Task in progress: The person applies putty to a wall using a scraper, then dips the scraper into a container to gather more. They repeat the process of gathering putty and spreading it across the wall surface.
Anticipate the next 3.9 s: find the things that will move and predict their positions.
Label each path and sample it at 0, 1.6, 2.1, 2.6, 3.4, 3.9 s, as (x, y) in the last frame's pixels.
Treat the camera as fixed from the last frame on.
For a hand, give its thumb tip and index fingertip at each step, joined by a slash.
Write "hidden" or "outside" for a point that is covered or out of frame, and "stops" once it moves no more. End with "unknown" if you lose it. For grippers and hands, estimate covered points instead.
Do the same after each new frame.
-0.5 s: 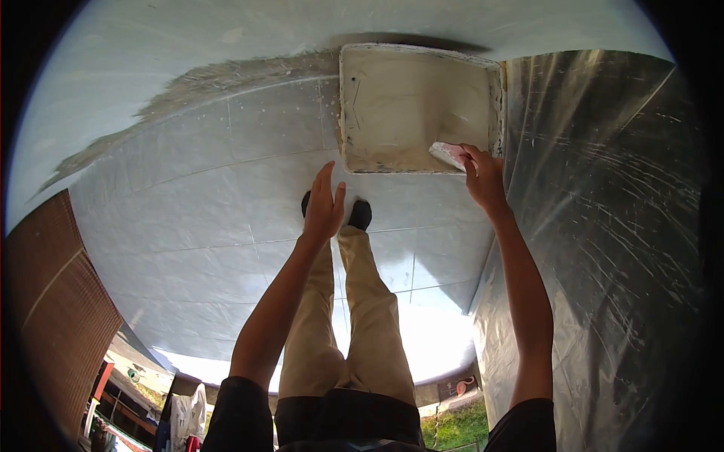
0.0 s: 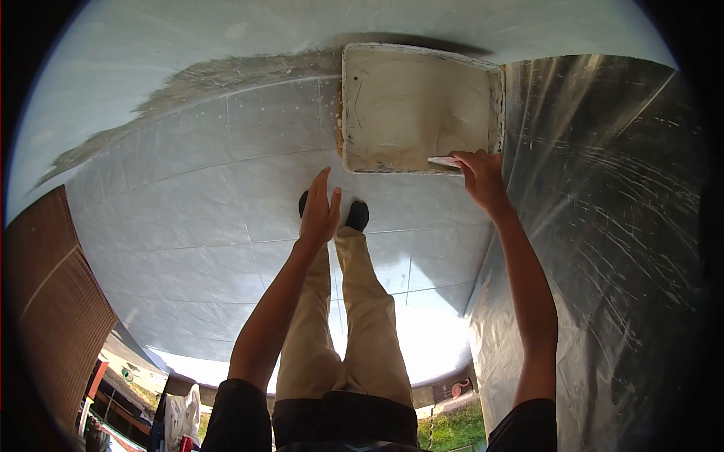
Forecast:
pink putty scraper: (447, 162) (432, 158) (428, 154) (431, 152) (448, 159) (500, 148)
right hand: (460, 163)/(453, 156) (449, 153)/(429, 146) (442, 146)/(420, 137) (441, 141)/(422, 129) (454, 144)/(445, 131) (520, 145)/(514, 122)

